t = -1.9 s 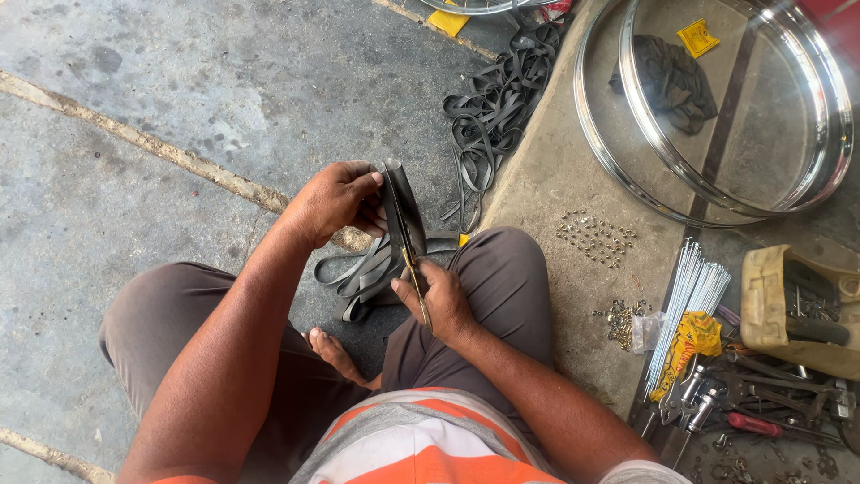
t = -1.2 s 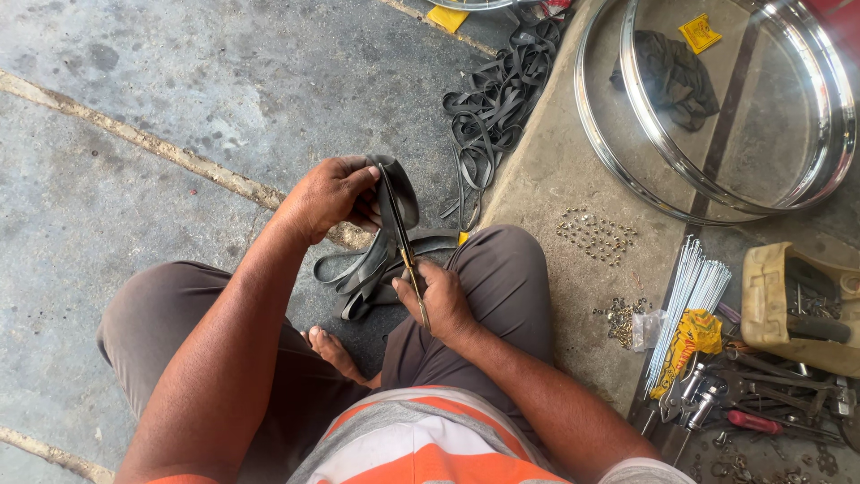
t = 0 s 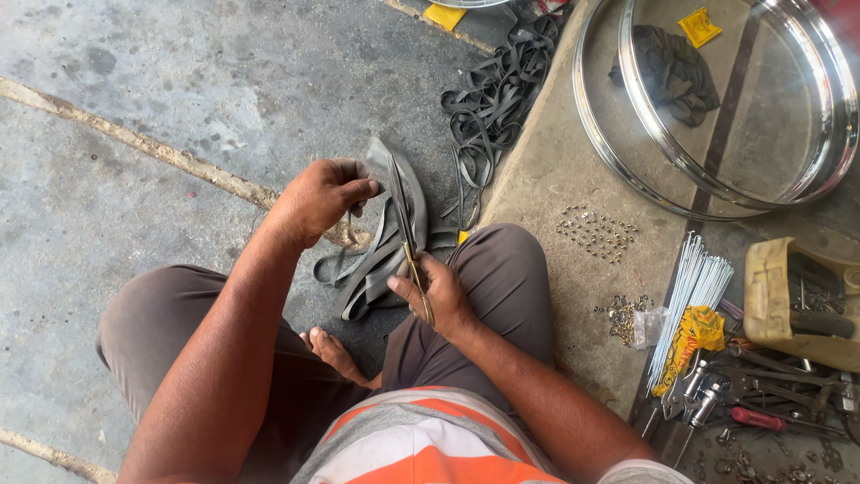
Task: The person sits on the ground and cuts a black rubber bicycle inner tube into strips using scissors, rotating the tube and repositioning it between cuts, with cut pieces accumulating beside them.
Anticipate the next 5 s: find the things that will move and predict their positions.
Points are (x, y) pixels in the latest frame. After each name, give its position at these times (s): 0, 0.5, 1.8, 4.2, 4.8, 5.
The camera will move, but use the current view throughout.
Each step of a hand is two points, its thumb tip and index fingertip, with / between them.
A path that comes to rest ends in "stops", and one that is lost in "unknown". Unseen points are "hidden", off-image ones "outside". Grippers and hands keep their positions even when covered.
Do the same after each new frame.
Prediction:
brass-handled scissors: (408, 249) (405, 249) (578, 299) (568, 389) hidden hidden
black rubber inner tube: (410, 208) (420, 218) (420, 218) (419, 227) (418, 230) (394, 225)
narrow black rubber strip: (349, 266) (350, 265) (361, 257) (472, 134) hidden hidden
left hand: (378, 184)/(376, 195) (385, 195)/(376, 206) (360, 162)/(358, 174) (384, 271)/(383, 262) (410, 276)/(407, 267) (376, 185)/(377, 183)
right hand: (390, 280)/(404, 282) (388, 284)/(401, 285) (571, 325)/(588, 326) (488, 97)/(490, 81) (444, 162)/(444, 162) (443, 144)/(443, 146)

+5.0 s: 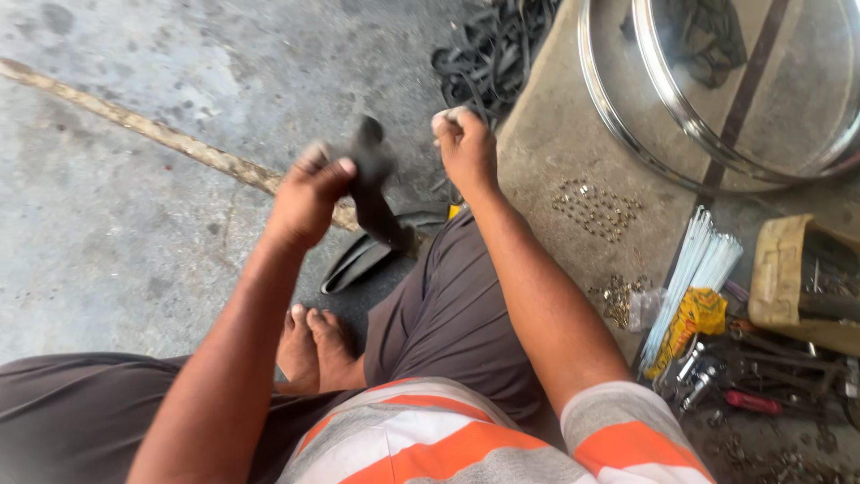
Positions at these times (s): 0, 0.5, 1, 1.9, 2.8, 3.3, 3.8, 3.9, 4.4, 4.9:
black rubber inner tube: (372, 202) (359, 183) (395, 179) (387, 180) (350, 191) (380, 185) (394, 169) (393, 175) (361, 197) (381, 185)
left hand: (354, 157)/(356, 155) (312, 177)/(320, 107) (406, 237)/(410, 220) (334, 162)/(355, 135) (315, 140)/(338, 146) (348, 162)/(367, 160) (403, 227)/(395, 215) (402, 225)/(402, 212) (325, 162)/(331, 153) (376, 211)/(365, 168)
right hand: (429, 110)/(430, 112) (368, 185)/(379, 178) (402, 86)/(402, 87) (396, 162)/(397, 135) (379, 178)/(360, 190) (384, 177)/(376, 163) (410, 141)/(391, 134) (413, 138)/(391, 137) (354, 220)/(350, 201) (372, 186)/(374, 166)

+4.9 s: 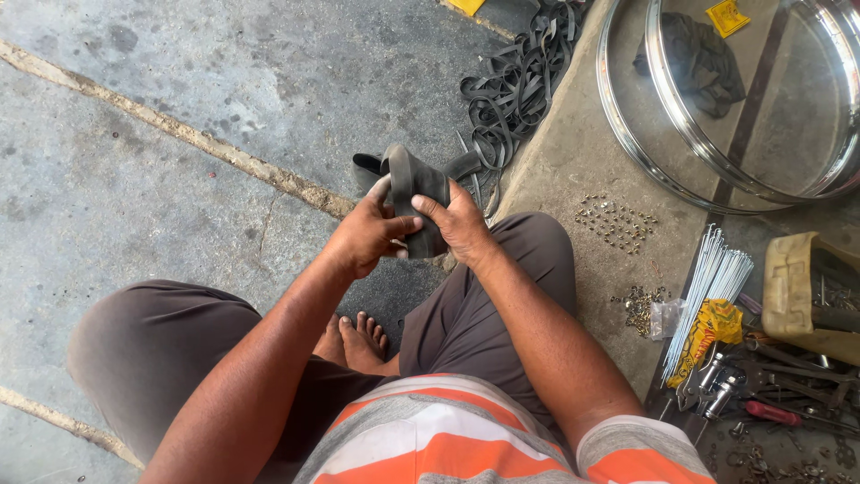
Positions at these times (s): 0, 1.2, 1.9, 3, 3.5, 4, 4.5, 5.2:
brass-handled scissors: hidden hidden (615, 276) (428, 253) stops
black rubber inner tube: (419, 195) (365, 177) (366, 172) (401, 181) (404, 180) stops
left hand: (413, 219)/(402, 180) (340, 174)/(335, 151) (342, 162)/(340, 149) (397, 187)/(398, 167) stops
right hand: (413, 194)/(411, 178) (566, 371)/(566, 345) (590, 307)/(613, 309) (413, 297)/(425, 278) (412, 299)/(426, 282) (414, 296)/(429, 282) (416, 294)/(430, 283) (417, 293)/(430, 292)

